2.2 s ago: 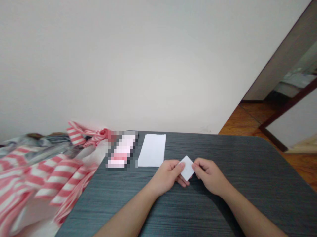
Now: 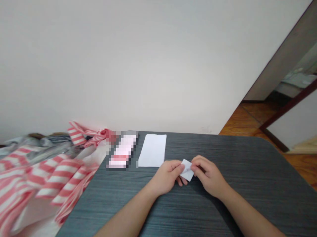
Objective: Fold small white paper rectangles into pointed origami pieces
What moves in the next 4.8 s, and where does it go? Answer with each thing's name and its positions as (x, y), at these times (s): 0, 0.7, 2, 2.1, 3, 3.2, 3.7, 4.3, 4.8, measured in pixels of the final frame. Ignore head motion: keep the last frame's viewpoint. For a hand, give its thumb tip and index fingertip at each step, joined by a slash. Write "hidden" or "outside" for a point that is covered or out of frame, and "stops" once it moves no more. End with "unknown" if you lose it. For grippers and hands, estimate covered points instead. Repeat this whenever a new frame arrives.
left hand: (187, 165)/(190, 176) (189, 168)/(190, 176) (187, 168)/(190, 170) (186, 166)/(190, 170) (183, 166)/(182, 168) (184, 166)/(182, 169) (181, 165)/(182, 170) stops
right hand: (193, 166)/(193, 173) (193, 165)/(192, 166) (193, 165)/(187, 163) (193, 164)/(187, 163) stops

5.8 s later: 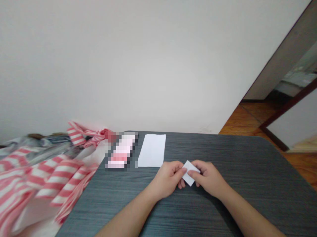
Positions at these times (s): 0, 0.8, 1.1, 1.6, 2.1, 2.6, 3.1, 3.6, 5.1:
left hand: (187, 169)/(186, 178) (188, 170)/(187, 178) (187, 169)/(186, 175) (186, 166)/(185, 174) (190, 172)/(188, 179) (187, 165)/(186, 174) (179, 158)/(183, 166) (183, 162)/(182, 171) (188, 169)/(187, 176)
right hand: (189, 171)/(187, 173) (188, 172)/(191, 180) (190, 171)/(194, 178) (191, 166)/(196, 179) (189, 170)/(194, 182) (193, 166)/(199, 177) (195, 163)/(200, 175) (194, 164)/(199, 175) (195, 168)/(196, 169)

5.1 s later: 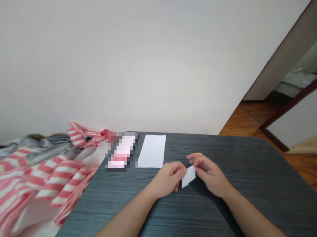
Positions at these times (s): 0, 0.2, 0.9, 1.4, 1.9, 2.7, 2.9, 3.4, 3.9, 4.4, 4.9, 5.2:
folded white origami paper: (189, 176) (190, 175) (187, 173) (186, 173) (185, 171) (185, 168) stops
left hand: (187, 169)/(186, 177) (185, 165)/(187, 174) (187, 168)/(186, 172) (188, 168)/(186, 172) (187, 166)/(185, 171) (187, 166)/(187, 173) (190, 173)/(190, 172) (187, 170)/(187, 171) (187, 169)/(186, 171) (186, 168)/(185, 170) (187, 168)/(185, 171) (188, 170)/(187, 173)
right hand: (194, 169)/(195, 170) (195, 166)/(195, 168) (191, 169)/(189, 169) (191, 171)/(188, 165) (190, 175)/(188, 174) (191, 170)/(188, 177) (192, 168)/(190, 173) (191, 169)/(189, 164) (191, 169)/(191, 176) (191, 169)/(193, 177) (190, 170)/(192, 178) (190, 170)/(194, 181)

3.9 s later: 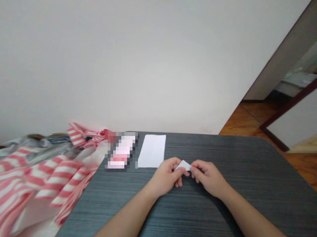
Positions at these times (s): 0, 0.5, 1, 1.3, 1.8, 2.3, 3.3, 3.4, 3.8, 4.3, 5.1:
folded white origami paper: (184, 166) (183, 165) (183, 165) (184, 166) (183, 168) (189, 161) (189, 162) (189, 161) (188, 164) (187, 165) (185, 173)
left hand: (187, 168)/(186, 170) (186, 167)/(185, 170) (187, 168)/(185, 170) (188, 170)/(187, 172) (188, 173)/(189, 181) (187, 167)/(187, 172) (185, 165)/(182, 171) (184, 164)/(182, 170) (185, 165)/(182, 171) (184, 164)/(182, 171) (187, 168)/(185, 166)
right hand: (191, 168)/(191, 176) (191, 168)/(193, 177) (190, 169)/(192, 178) (190, 170)/(194, 180) (189, 172)/(193, 182) (195, 164)/(199, 175) (195, 163)/(199, 174) (195, 163)/(199, 174) (193, 165)/(197, 175) (194, 167)/(197, 175) (190, 168)/(194, 175)

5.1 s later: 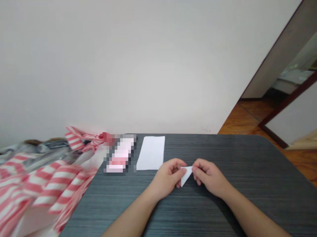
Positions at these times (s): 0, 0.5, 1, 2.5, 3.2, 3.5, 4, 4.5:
folded white origami paper: (187, 174) (188, 175) (187, 175) (186, 167) (187, 169) (186, 169) (188, 168) (188, 174)
left hand: (188, 169)/(186, 167) (188, 171)/(190, 173) (189, 173)/(190, 174) (187, 168)/(187, 168) (189, 173)/(188, 174) (189, 174)/(187, 181) (188, 174)/(187, 183) (189, 171)/(189, 173)
right hand: (191, 168)/(195, 176) (188, 172)/(186, 168) (187, 172)/(180, 169) (191, 173)/(187, 172) (190, 170)/(193, 178) (189, 170)/(193, 179) (191, 167)/(195, 176) (190, 169)/(195, 180)

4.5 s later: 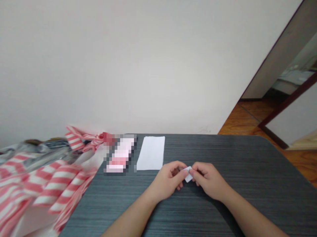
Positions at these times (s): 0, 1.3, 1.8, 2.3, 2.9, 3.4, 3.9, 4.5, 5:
folded white origami paper: (188, 174) (186, 165) (188, 161) (189, 164) (187, 167) stops
left hand: (189, 172)/(189, 174) (179, 159)/(179, 160) (176, 158)/(175, 160) (179, 160)/(177, 161) (189, 171)/(187, 169) (189, 169)/(186, 177) (189, 169)/(185, 176) (190, 171)/(187, 175) (189, 172)/(186, 179)
right hand: (190, 170)/(195, 181) (195, 163)/(193, 164) (200, 159)/(199, 160) (193, 165)/(191, 168) (193, 166)/(191, 171) (189, 171)/(189, 177) stops

